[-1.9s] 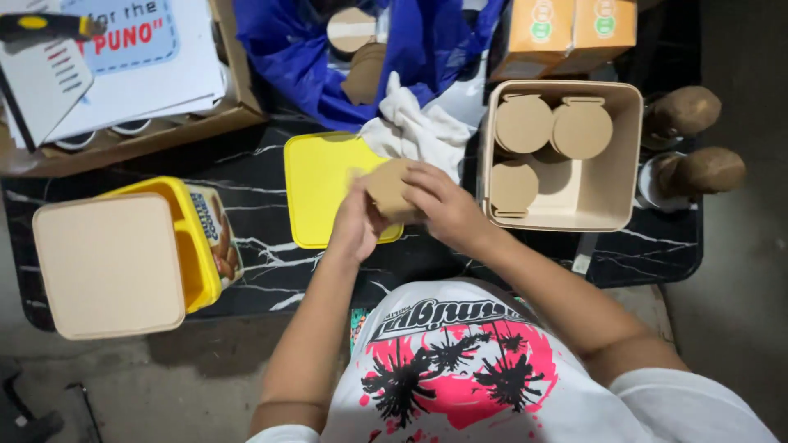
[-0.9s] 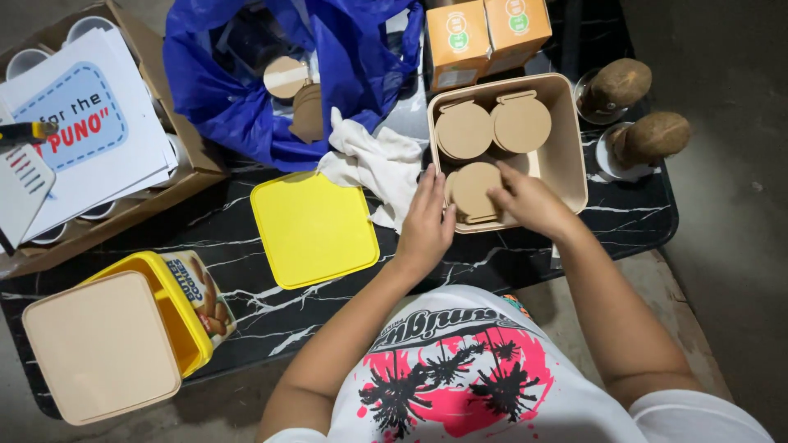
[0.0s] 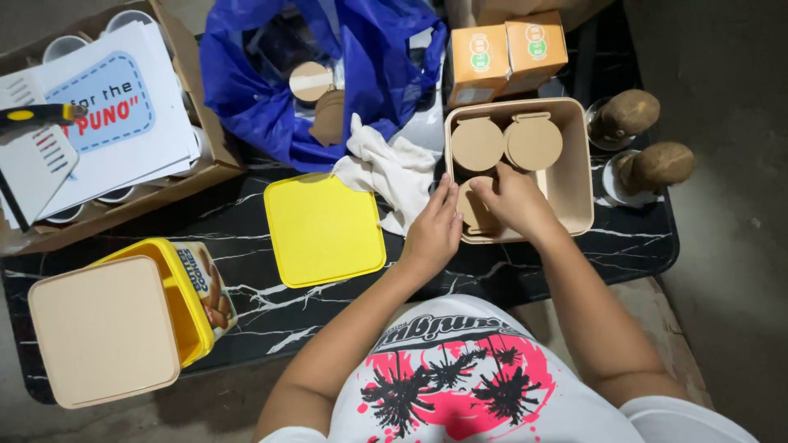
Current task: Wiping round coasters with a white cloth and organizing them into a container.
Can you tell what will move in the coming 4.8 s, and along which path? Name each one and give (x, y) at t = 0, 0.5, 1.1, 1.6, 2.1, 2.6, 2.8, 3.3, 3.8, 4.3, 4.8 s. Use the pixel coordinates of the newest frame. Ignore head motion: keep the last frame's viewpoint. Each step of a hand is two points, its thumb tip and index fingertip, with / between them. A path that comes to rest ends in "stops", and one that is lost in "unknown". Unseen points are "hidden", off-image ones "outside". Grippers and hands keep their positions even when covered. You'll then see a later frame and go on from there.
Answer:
white cloth: (389, 170) (389, 170) (389, 170) (389, 170) (389, 170) (389, 170) (389, 170) (378, 152) (385, 130) (379, 120) (386, 116)
stack of round brown coasters: (478, 204) (477, 198) (470, 205) (467, 202) (462, 203) (385, 214) stops
round brown coaster: (327, 124) (327, 124) (327, 124) (327, 124) (327, 124) (327, 124) (325, 119) (326, 128) (319, 130) (374, 144) (376, 144)
left hand: (459, 216)/(455, 186) (437, 205)/(435, 181) (316, 213)/(316, 202) (435, 221)/(433, 199) (457, 228)/(452, 201) (331, 157)/(332, 148) (314, 123)/(301, 107) (310, 137)/(301, 133) (322, 144)/(319, 146) (382, 166)/(377, 155) (382, 167)/(378, 149)
right hand: (476, 179)/(487, 170) (504, 162)/(511, 174) (476, 186)/(497, 195) (495, 175)/(499, 190) (502, 169)/(492, 191) (495, 166)/(520, 185) (398, 151)/(415, 150) (378, 126)/(379, 127) (410, 128)/(410, 132) (382, 103)/(385, 109) (388, 99)/(382, 101)

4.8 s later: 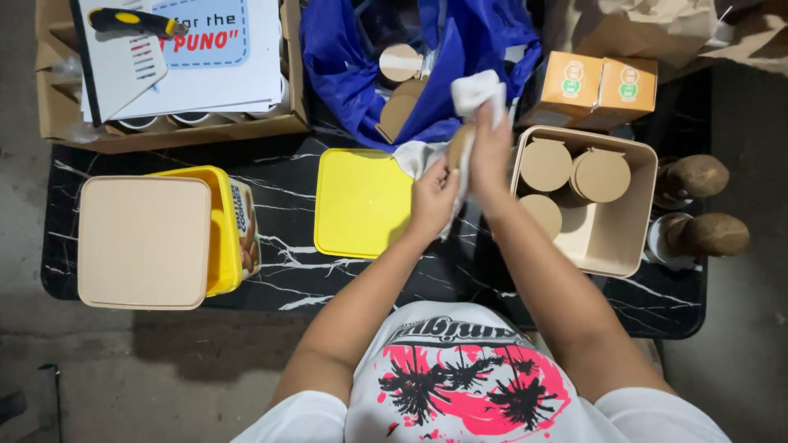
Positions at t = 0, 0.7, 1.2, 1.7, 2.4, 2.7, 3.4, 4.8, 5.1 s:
white cloth: (473, 123) (511, 111) (511, 133) (502, 118) (463, 134) (473, 166) (501, 148) (468, 126) (465, 117)
round brown coaster: (459, 148) (488, 144) (478, 142) (464, 137) (462, 153) (418, 128) (343, 179) stops
round brown coaster: (396, 117) (396, 117) (396, 117) (396, 117) (396, 117) (398, 117) (400, 119) (464, 151) (459, 163)
left hand: (457, 171)/(458, 153) (479, 160)/(484, 158) (460, 151)/(467, 144) (447, 148)/(453, 151) (462, 165)/(450, 143) (401, 140)/(404, 128) (386, 130)/(385, 119) (463, 167)/(464, 145) (466, 173)/(468, 162)
right hand: (486, 108)/(476, 108) (534, 93)/(522, 89) (540, 109)/(516, 108) (546, 89)/(518, 82) (454, 134)/(463, 125) (489, 129)/(487, 127) (564, 124)/(522, 102) (490, 104)/(481, 102) (502, 92)/(477, 94)

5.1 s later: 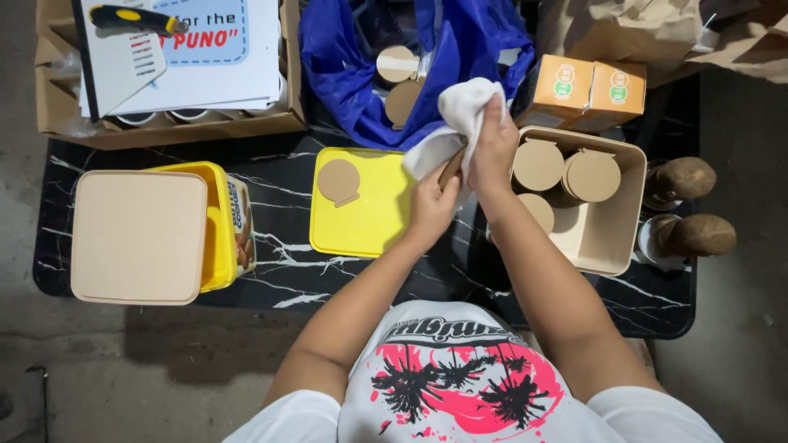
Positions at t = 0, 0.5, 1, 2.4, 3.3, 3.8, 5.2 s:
white cloth: (458, 123) (475, 128) (458, 159) (515, 155) (500, 149) (450, 142) (453, 120)
round brown coaster: (452, 167) (446, 163) (442, 159) hidden (338, 180) stops
round brown coaster: (403, 105) (403, 105) (403, 105) (403, 105) (419, 114) (446, 170) (448, 159)
left hand: (459, 178)/(461, 167) (448, 146)/(449, 143) (418, 145)/(428, 140) (367, 182)/(342, 155) (419, 128)/(410, 126) (455, 176)/(454, 163) (456, 171)/(453, 161)
right hand: (493, 98)/(470, 100) (487, 127)/(479, 124) (481, 127)/(459, 123) (564, 124)/(536, 112) (540, 125)/(495, 111) (487, 108)/(471, 125) (467, 123)/(474, 111)

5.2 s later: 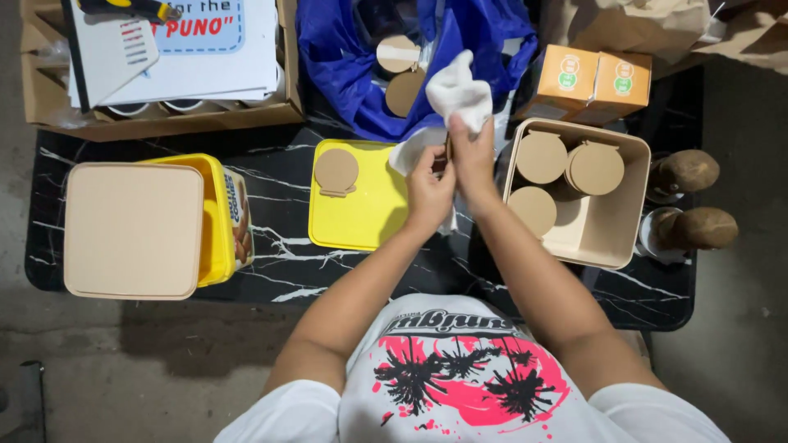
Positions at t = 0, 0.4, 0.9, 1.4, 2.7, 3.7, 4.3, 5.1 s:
white cloth: (453, 108) (481, 98) (498, 112) (490, 112) (485, 119) (508, 127) stops
round brown coaster: (448, 148) (455, 138) (455, 136) (464, 143) (460, 156) (337, 157) (338, 166) (338, 166)
left hand: (455, 161)/(452, 151) (454, 159)/(446, 159) (451, 145)/(452, 139) (445, 156)/(446, 131) (445, 157)/(448, 149) (366, 160)/(325, 141) (410, 101)/(387, 74) (403, 107)/(405, 83)
right hand: (467, 111)/(474, 100) (478, 112)/(484, 105) (503, 108)/(503, 101) (520, 89)/(504, 92) (507, 107)/(492, 110) (547, 105)/(533, 91) (550, 110)/(534, 97) (544, 115)/(529, 101)

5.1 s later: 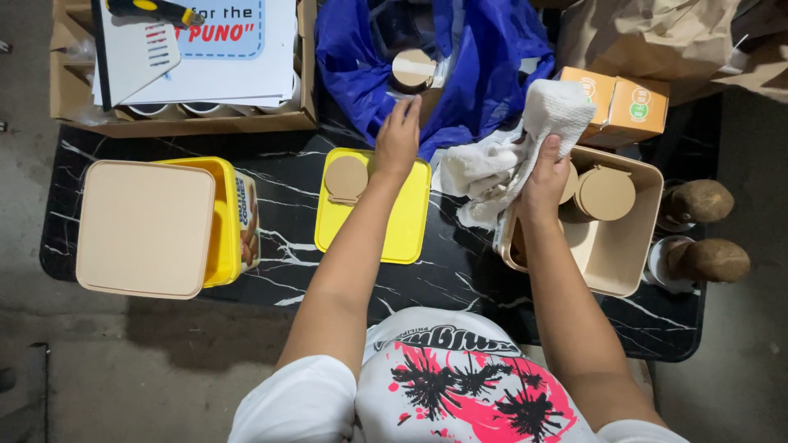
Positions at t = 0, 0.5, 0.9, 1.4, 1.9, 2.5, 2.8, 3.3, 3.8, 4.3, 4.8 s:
white cloth: (520, 150) (517, 150) (517, 150) (459, 117) (453, 117) (478, 96) (469, 115) (448, 119) (484, 139) (467, 133) (484, 131)
round brown coaster: (426, 105) (421, 101) (425, 102) hidden hidden (470, 148) (448, 140) (456, 140) (464, 140) (470, 151) (478, 165)
left hand: (415, 118)/(419, 96) (426, 122)/(413, 97) (429, 114)/(409, 95) (454, 163)/(457, 159) (463, 162)/(461, 153) (470, 165)/(471, 144) (454, 154)/(450, 140) (461, 153)/(465, 138) (456, 146)/(456, 148) (457, 171)/(465, 158) (474, 171)/(476, 152)
right hand: (558, 137)/(543, 122) (555, 137)/(543, 121) (551, 141)/(542, 125) (475, 131)/(490, 110) (471, 124)/(479, 106) (490, 120)/(487, 114) (471, 137)/(471, 131) (458, 140)/(453, 125) (500, 115)/(484, 112) (475, 140)/(472, 134) (537, 109)/(513, 121)

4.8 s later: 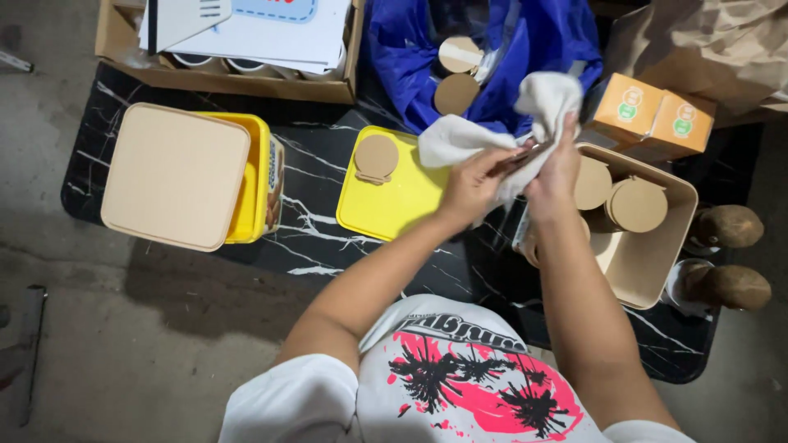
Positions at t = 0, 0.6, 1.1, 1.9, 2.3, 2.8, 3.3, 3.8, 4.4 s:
white cloth: (517, 129) (558, 147) (568, 151) (468, 122) (483, 111) (532, 101) (517, 106) (508, 162) (532, 125)
round brown coaster: (517, 158) (376, 161) stops
round brown coaster: (456, 95) (456, 95) (456, 95) hidden hidden (499, 124) (509, 134) (507, 137) (511, 152)
left hand: (507, 166)/(512, 146) (363, 187)/(374, 161) (454, 100)/(441, 72) (474, 160)/(480, 155) (493, 162)/(497, 149) (489, 150)/(488, 131) (501, 113)/(492, 121) (481, 113)/(480, 116) (500, 158)/(501, 148)
right hand: (575, 113)/(548, 122) (628, 131)/(592, 116) (638, 138)/(611, 111) (479, 135)/(499, 100) (510, 123)/(518, 108) (520, 124)/(525, 116) (536, 115)/(520, 110) (548, 120)/(505, 114) (540, 110)/(538, 111)

